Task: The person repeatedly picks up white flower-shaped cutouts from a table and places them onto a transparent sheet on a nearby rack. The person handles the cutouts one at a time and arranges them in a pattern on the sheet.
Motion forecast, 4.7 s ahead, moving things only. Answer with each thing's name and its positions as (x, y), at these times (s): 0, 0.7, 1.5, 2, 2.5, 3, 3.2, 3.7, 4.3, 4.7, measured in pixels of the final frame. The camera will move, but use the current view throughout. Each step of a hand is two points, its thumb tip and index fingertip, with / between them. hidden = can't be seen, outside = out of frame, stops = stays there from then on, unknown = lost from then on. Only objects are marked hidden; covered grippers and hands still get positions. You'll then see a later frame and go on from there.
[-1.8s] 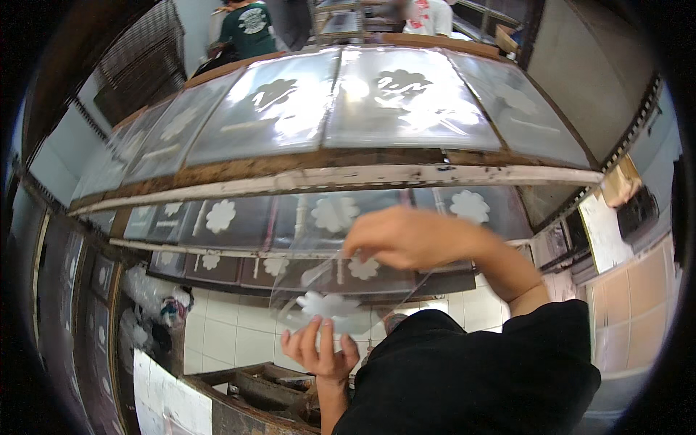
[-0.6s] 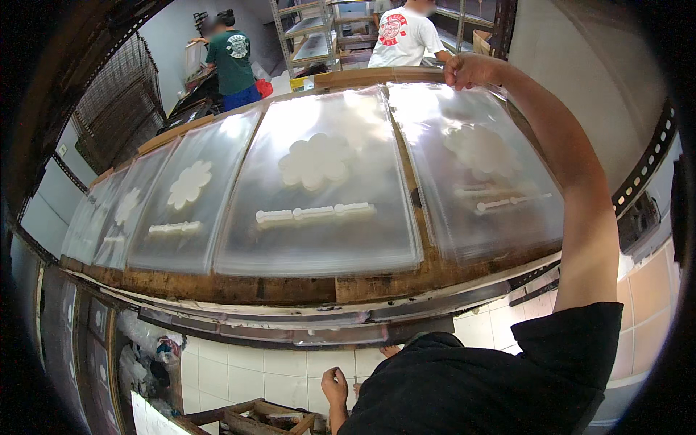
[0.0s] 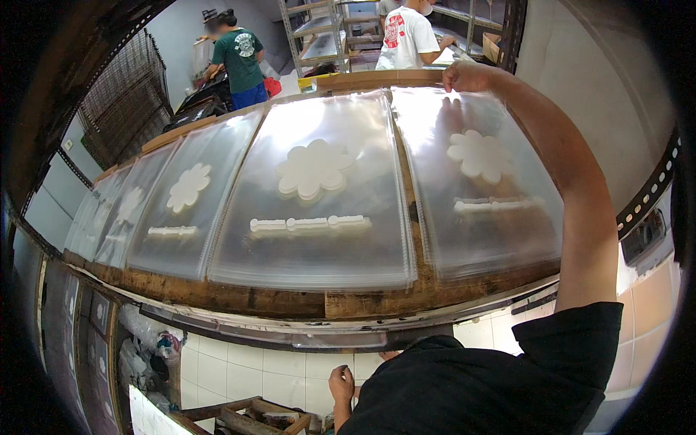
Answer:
clear plastic sheet with white flower print: (482, 169) (419, 198) stops
clear plastic sheet with white flower print: hidden hidden hidden hidden hidden hidden hidden outside (183, 434) (217, 404)
left hand: (347, 369)/(346, 367) (317, 392)/(315, 389) outside outside outside outside outside outside (235, 403)/(222, 398) (291, 391)/(272, 382)
right hand: (453, 87)/(449, 90) (112, 265)/(107, 263) (221, 394)/(225, 392) (264, 349)/(265, 348) (253, 354)/(254, 354) (254, 351)/(255, 350) (253, 352)/(253, 351) (257, 350)/(259, 348) (209, 392)/(210, 393) (252, 352)/(247, 353)

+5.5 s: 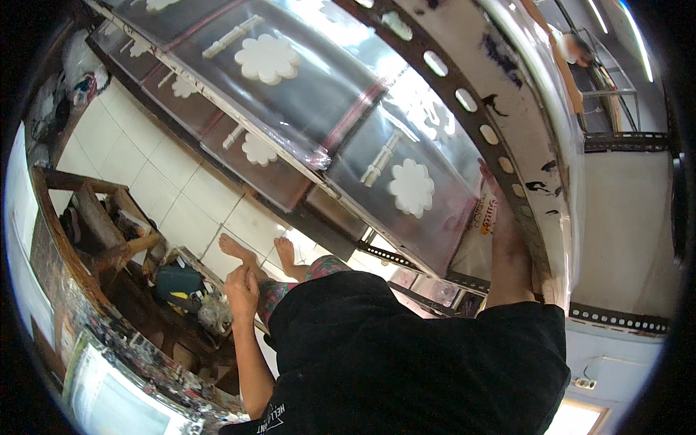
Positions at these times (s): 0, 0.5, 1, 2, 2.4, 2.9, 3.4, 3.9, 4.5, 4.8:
clear plastic sheet with white flower print: (430, 117) (448, 121) (448, 118) (450, 119) (448, 120) hidden hidden hidden hidden hidden
clear plastic sheet with white flower print: hidden hidden hidden hidden hidden hidden hidden (66, 376) (57, 301) (40, 254)
left hand: (250, 275)/(245, 267) (258, 283)/(254, 279) (259, 284)/(256, 280) (256, 287)/(254, 283) (258, 283)/(255, 280) (183, 259)/(178, 252) (110, 247)/(107, 241) (73, 253)/(65, 252) (48, 239)/(45, 239) (56, 199)/(51, 193)
right hand: (490, 164)/(491, 156) (492, 168)/(493, 158) (490, 164)/(490, 157) (468, 159)/(471, 156) (464, 157)/(465, 150) (441, 88)/(442, 80) (181, 186)/(180, 183) (149, 179)/(151, 180) (173, 156)/(175, 157) (100, 138)/(99, 144)

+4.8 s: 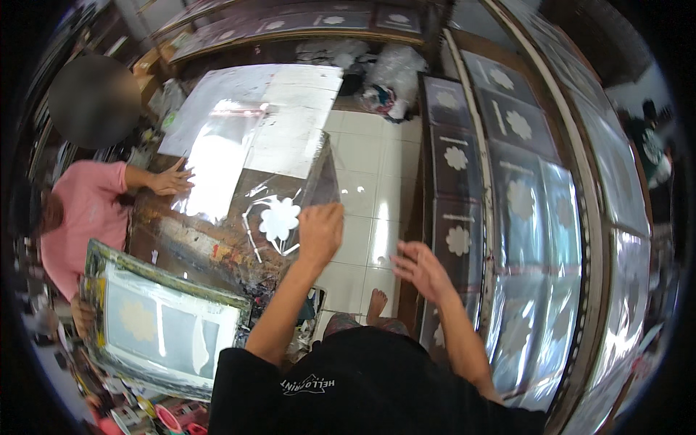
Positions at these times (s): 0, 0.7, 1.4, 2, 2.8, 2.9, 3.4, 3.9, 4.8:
clear plastic sheet with white flower print: (280, 219) (484, 352) (470, 431) (471, 433) outside stops
left hand: (339, 221)/(340, 210) (405, 344)/(418, 326) (378, 339)/(383, 331) (355, 336)/(358, 330) (354, 336)/(358, 330) (352, 335)/(355, 328) (343, 335)/(346, 329) (358, 314)/(359, 307) (347, 273)/(347, 265)
right hand: (416, 256)/(406, 249) (510, 397)/(518, 385) outside outside (511, 383)/(522, 379) (514, 365)/(527, 359) (501, 360)/(518, 352) (527, 339)/(536, 332) (503, 316)/(524, 305)

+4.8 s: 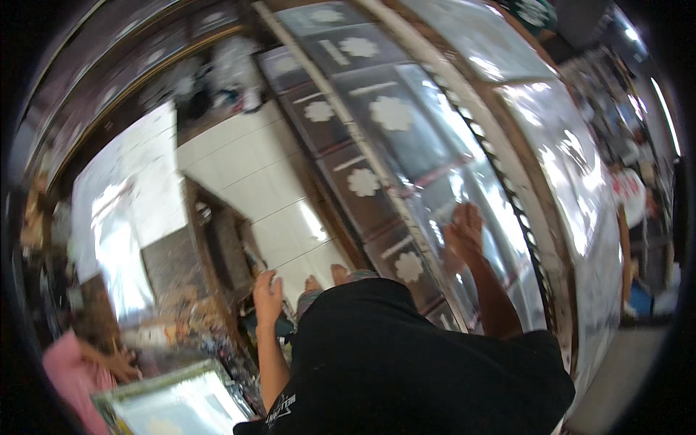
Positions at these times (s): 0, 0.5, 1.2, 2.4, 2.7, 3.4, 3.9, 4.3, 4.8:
clear plastic sheet with white flower print: hidden (150, 341) (155, 278) (295, 207) (437, 168) (525, 209) (516, 210) stops
left hand: (277, 281)/(273, 274) (250, 277)/(243, 269) (167, 217)/(147, 213) (344, 267)/(349, 246) (349, 267)/(350, 249) (350, 272)/(352, 261) (350, 279)/(351, 269) (346, 283)/(346, 272) (342, 284)/(343, 274)
right hand: (447, 228)/(461, 207) (416, 187)/(412, 177) (340, 249)/(335, 245) (370, 188)/(359, 177) (509, 201)/(504, 187) (558, 258)/(564, 248) (545, 254)/(550, 244) (539, 255)/(544, 246) (534, 259)/(541, 251)

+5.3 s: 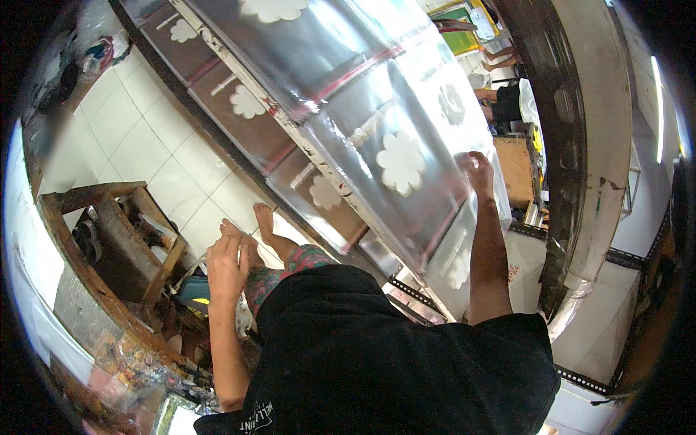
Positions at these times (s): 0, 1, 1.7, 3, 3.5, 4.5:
clear plastic sheet with white flower print: hidden hidden (43, 286) (395, 155) (399, 153) hidden
left hand: (243, 249)/(240, 237) (41, 279)/(31, 288) (107, 241)/(93, 222) (205, 257)/(203, 254) (197, 258)/(196, 256) (186, 253)/(184, 250)
right hand: (470, 160)/(474, 149) (330, 120)/(321, 112) (95, 209)/(91, 196) (447, 225)/(450, 213) (450, 222)/(461, 211) (320, 115)/(320, 114)

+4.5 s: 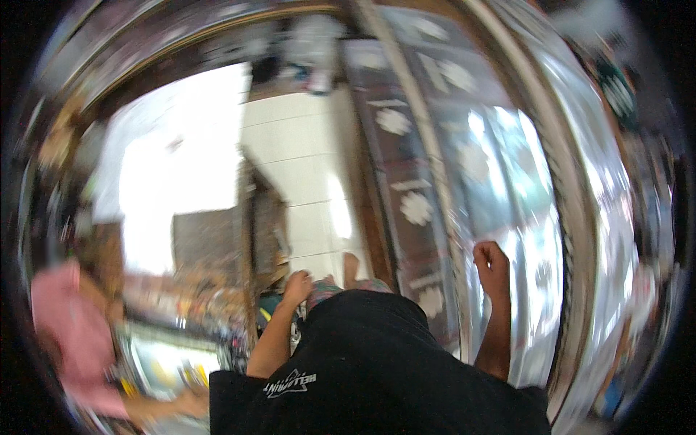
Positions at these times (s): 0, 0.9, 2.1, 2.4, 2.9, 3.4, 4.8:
clear plastic sheet with white flower print: hidden (145, 334) (150, 212) (165, 198) (252, 177) (470, 133) (527, 181)
left hand: (309, 278)/(307, 275) (251, 232)/(230, 224) (182, 162)/(164, 156) (201, 159)/(193, 150) (312, 174)/(310, 147) (292, 179)/(288, 159) (307, 208)/(309, 196)
right hand: (476, 252)/(475, 252) (327, 205)/(322, 199) (331, 186)/(329, 180) (328, 183)/(324, 179) (304, 126)/(293, 123) (528, 155)/(531, 143) (540, 228)/(543, 224)

